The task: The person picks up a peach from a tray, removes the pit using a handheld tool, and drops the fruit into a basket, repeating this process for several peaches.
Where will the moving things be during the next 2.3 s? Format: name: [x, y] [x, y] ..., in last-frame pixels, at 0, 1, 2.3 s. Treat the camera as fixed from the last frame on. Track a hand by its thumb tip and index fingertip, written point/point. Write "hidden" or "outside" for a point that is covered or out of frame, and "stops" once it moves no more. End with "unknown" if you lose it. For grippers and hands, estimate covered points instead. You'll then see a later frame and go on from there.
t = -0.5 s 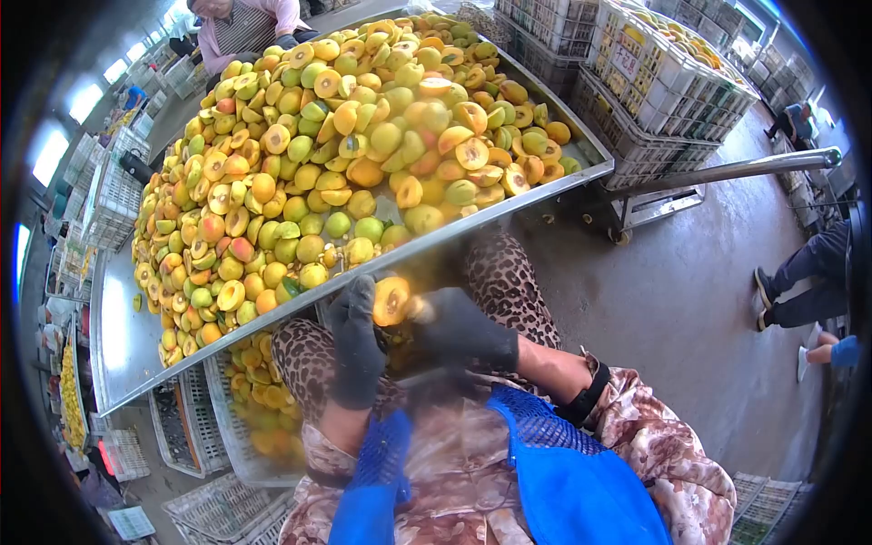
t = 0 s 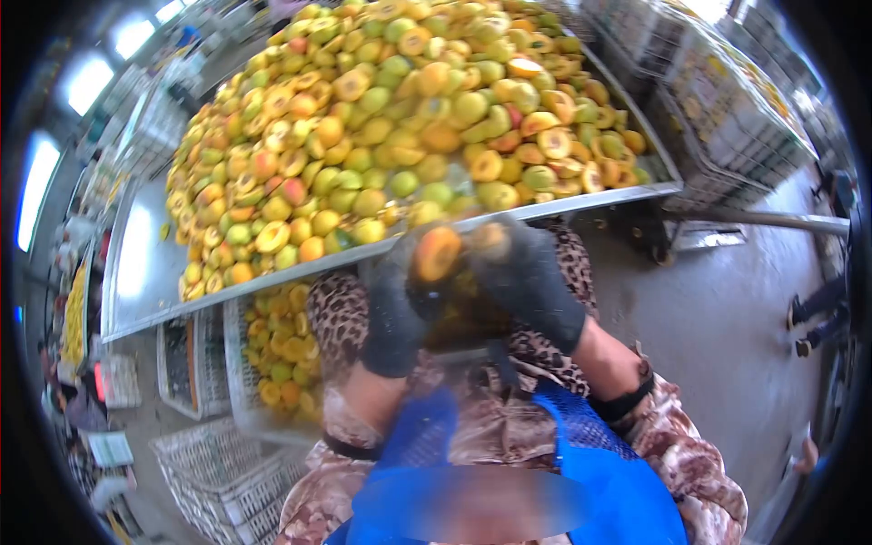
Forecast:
yellow-orange peach half: [436, 253] [451, 273] [486, 335]
handheld pitting tool: [482, 241] [456, 299] [484, 342]
left hand: [414, 250]/[430, 227] [411, 250]/[449, 253] [475, 289]/[497, 319]
right hand: [461, 258]/[471, 240] [435, 304]/[429, 305] [475, 383]/[441, 343]

